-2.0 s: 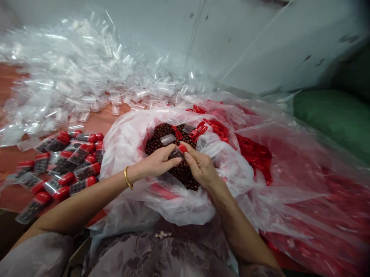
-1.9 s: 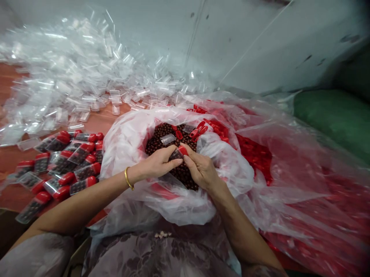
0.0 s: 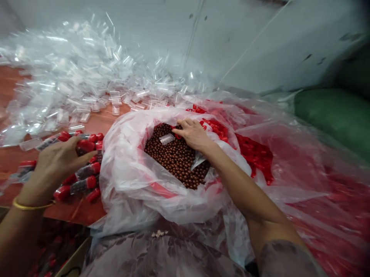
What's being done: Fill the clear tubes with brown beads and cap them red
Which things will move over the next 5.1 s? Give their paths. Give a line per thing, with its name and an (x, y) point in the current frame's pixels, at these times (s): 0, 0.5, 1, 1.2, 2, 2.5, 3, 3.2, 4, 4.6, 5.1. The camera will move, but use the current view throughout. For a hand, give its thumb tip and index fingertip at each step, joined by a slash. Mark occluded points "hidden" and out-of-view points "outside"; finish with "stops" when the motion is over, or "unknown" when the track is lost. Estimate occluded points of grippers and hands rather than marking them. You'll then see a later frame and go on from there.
clear plastic tube: (167, 138) (166, 138) (162, 147) (164, 148) (174, 151) (168, 151) (171, 163) (170, 164) hidden hidden hidden
red cap: (178, 133) (190, 143) (198, 143) (198, 142) (199, 142) (175, 146) (178, 162) (177, 163) hidden hidden hidden
clear plastic tube: (182, 136) (182, 136) (182, 136) (182, 136) (182, 136) (182, 136) (182, 136) (182, 136) (182, 136) (171, 138) (175, 135)
red cap: hidden hidden hidden hidden hidden hidden hidden hidden (192, 138) (194, 139) (201, 140)
left hand: (96, 149)/(87, 147) (164, 139)/(173, 145) (157, 149)/(156, 148) (163, 151)/(162, 154) (181, 160)/(179, 153) (176, 156)/(173, 156) (181, 176)/(172, 168) (180, 175)/(171, 171) unknown
right hand: (180, 133)/(173, 131) (192, 148)/(188, 143) (197, 149)/(193, 144) (198, 148)/(194, 144) (204, 144)/(193, 137) (181, 155)/(173, 140) (187, 142)/(174, 147) (183, 130)/(165, 129) (197, 142)/(191, 134) (192, 142)/(190, 140) (198, 142)/(195, 141)

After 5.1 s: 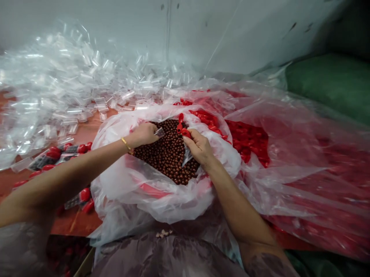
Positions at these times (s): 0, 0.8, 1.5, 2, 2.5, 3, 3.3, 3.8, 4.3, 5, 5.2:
clear plastic tube: (159, 133) (164, 141) (165, 148) (168, 153) (169, 154) (168, 152) (164, 150) (168, 153) (168, 161) (56, 179) hidden
red cap: (186, 133) (189, 133) (182, 143) (181, 149) (177, 149) (173, 143) (166, 145) (169, 150) (167, 160) (63, 174) hidden
left hand: (157, 137)/(155, 138) (168, 149)/(168, 142) (168, 154)/(167, 151) (169, 161)/(169, 157) (169, 165)/(168, 157) (169, 161)/(167, 155) (167, 156)/(164, 154) (169, 161)/(163, 158) (163, 167)/(164, 164) (63, 174)/(63, 172) (81, 141)/(84, 138)
right hand: (184, 137)/(181, 136) (184, 135)/(184, 129) (173, 150)/(172, 141) (170, 156)/(178, 155) (169, 158)/(168, 150) (175, 144)/(169, 144) (168, 148)/(159, 140) (169, 143)/(162, 146) (159, 139)/(150, 129) (181, 129)/(176, 127) (169, 117)/(166, 107)

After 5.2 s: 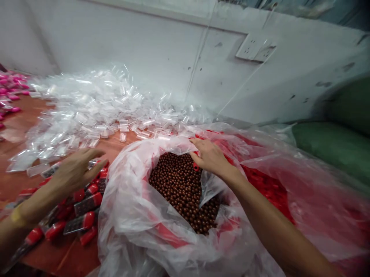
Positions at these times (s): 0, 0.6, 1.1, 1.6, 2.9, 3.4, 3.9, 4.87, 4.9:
clear plastic tube: hidden (172, 152) (180, 183) (171, 182) (179, 185) (176, 181) (177, 181) (175, 185) (175, 185)
red cap: hidden hidden (198, 162) (198, 162) (198, 174) (191, 183) (191, 178) (183, 181) (182, 181)
left hand: (109, 160)/(109, 155) (166, 152)/(171, 148) (184, 182)/(178, 182) (167, 192)/(165, 194) (187, 198)/(185, 185) (184, 189)/(180, 176) (183, 194)/(184, 184) (185, 193)/(180, 187) (186, 193)/(180, 188)
right hand: (190, 152)/(188, 142) (176, 159)/(174, 146) (177, 189)/(171, 188) (207, 174)/(200, 170) (196, 181)/(190, 172) (188, 184)/(187, 188) (184, 182)/(182, 179) (190, 192)/(182, 174) (189, 192)/(182, 174)

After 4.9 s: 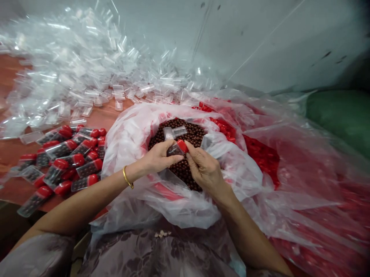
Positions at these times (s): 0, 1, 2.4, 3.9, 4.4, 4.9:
clear plastic tube: (174, 150) (180, 164) hidden hidden hidden hidden
red cap: (182, 145) (188, 164) hidden hidden hidden hidden
clear plastic tube: (168, 134) (168, 134) (168, 134) (190, 147) (183, 152) (177, 149)
red cap: hidden hidden (248, 129) (217, 144) (197, 147) (185, 144)
left hand: (185, 157)/(180, 153) (179, 174)/(175, 171) (150, 140)/(154, 140) (193, 158)/(190, 149) (187, 161)/(182, 155) (185, 154)/(178, 155)
right hand: (188, 156)/(183, 139) (200, 130)/(174, 128) (231, 135)/(232, 135) (211, 150)/(209, 146) (194, 151)/(191, 145) (190, 154)/(183, 138)

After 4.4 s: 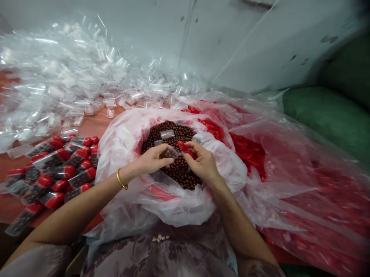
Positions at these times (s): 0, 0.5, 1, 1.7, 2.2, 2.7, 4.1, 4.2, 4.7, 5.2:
clear plastic tube: (172, 153) (167, 151) (171, 161) (170, 168) (115, 171) (40, 175) stops
red cap: (185, 148) (174, 146) (177, 159) (175, 168) (118, 168) (55, 168) stops
clear plastic tube: (158, 143) (158, 143) (158, 143) (158, 143) (158, 143) (159, 147) (168, 147) (167, 146) (164, 141) (166, 146)
red cap: hidden hidden hidden hidden hidden (237, 128) (194, 142) (185, 149) (186, 145) (185, 138)
left hand: (178, 161)/(173, 157) (175, 155)/(169, 157) (178, 170)/(173, 162) (171, 170)/(169, 166) unknown
right hand: (184, 152)/(181, 147) (181, 155)/(172, 141) (182, 159)/(174, 157) (172, 140)/(157, 137) (215, 141)/(214, 137) (234, 124)/(231, 124) (189, 145)/(186, 143) (183, 151)/(181, 149) (177, 148)/(181, 154) (175, 140)/(171, 138)

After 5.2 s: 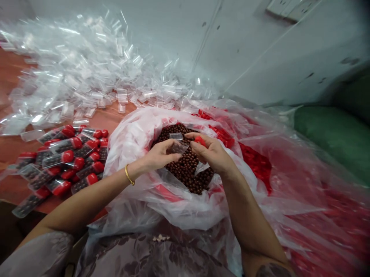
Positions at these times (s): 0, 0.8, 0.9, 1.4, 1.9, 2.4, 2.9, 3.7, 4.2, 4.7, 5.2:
clear plastic tube: (178, 148) (181, 153) (180, 153) (175, 151) (176, 160) (176, 168) (74, 152) hidden hidden hidden hidden
red cap: (200, 142) (194, 144) (191, 145) (181, 146) (182, 159) (183, 169) (86, 151) hidden hidden hidden hidden
clear plastic tube: (176, 136) (176, 136) (176, 136) (176, 136) (176, 136) (176, 136) (176, 136) (176, 138) (182, 141) (189, 144) (181, 145)
red cap: hidden hidden hidden hidden hidden hidden hidden (198, 153) (206, 151) (218, 150) (200, 163)
left hand: (184, 157)/(183, 151) (185, 160)/(180, 159) (186, 159)/(180, 159) (182, 157)/(176, 158) (177, 168)/(174, 165) (175, 171)/(174, 167) (89, 157)/(79, 160) (175, 139)/(180, 144) (172, 153)/(174, 153) (193, 154)/(193, 146) (186, 156)/(184, 146)
right hand: (190, 142)/(185, 140) (191, 150)/(186, 140) (191, 152)/(183, 138) (185, 159)/(181, 138) (193, 141)/(180, 130) (181, 140)/(164, 131) (222, 140)/(218, 138) (193, 156)/(192, 159) (202, 154)/(198, 156) (212, 151)/(211, 157) (193, 162)/(198, 165)

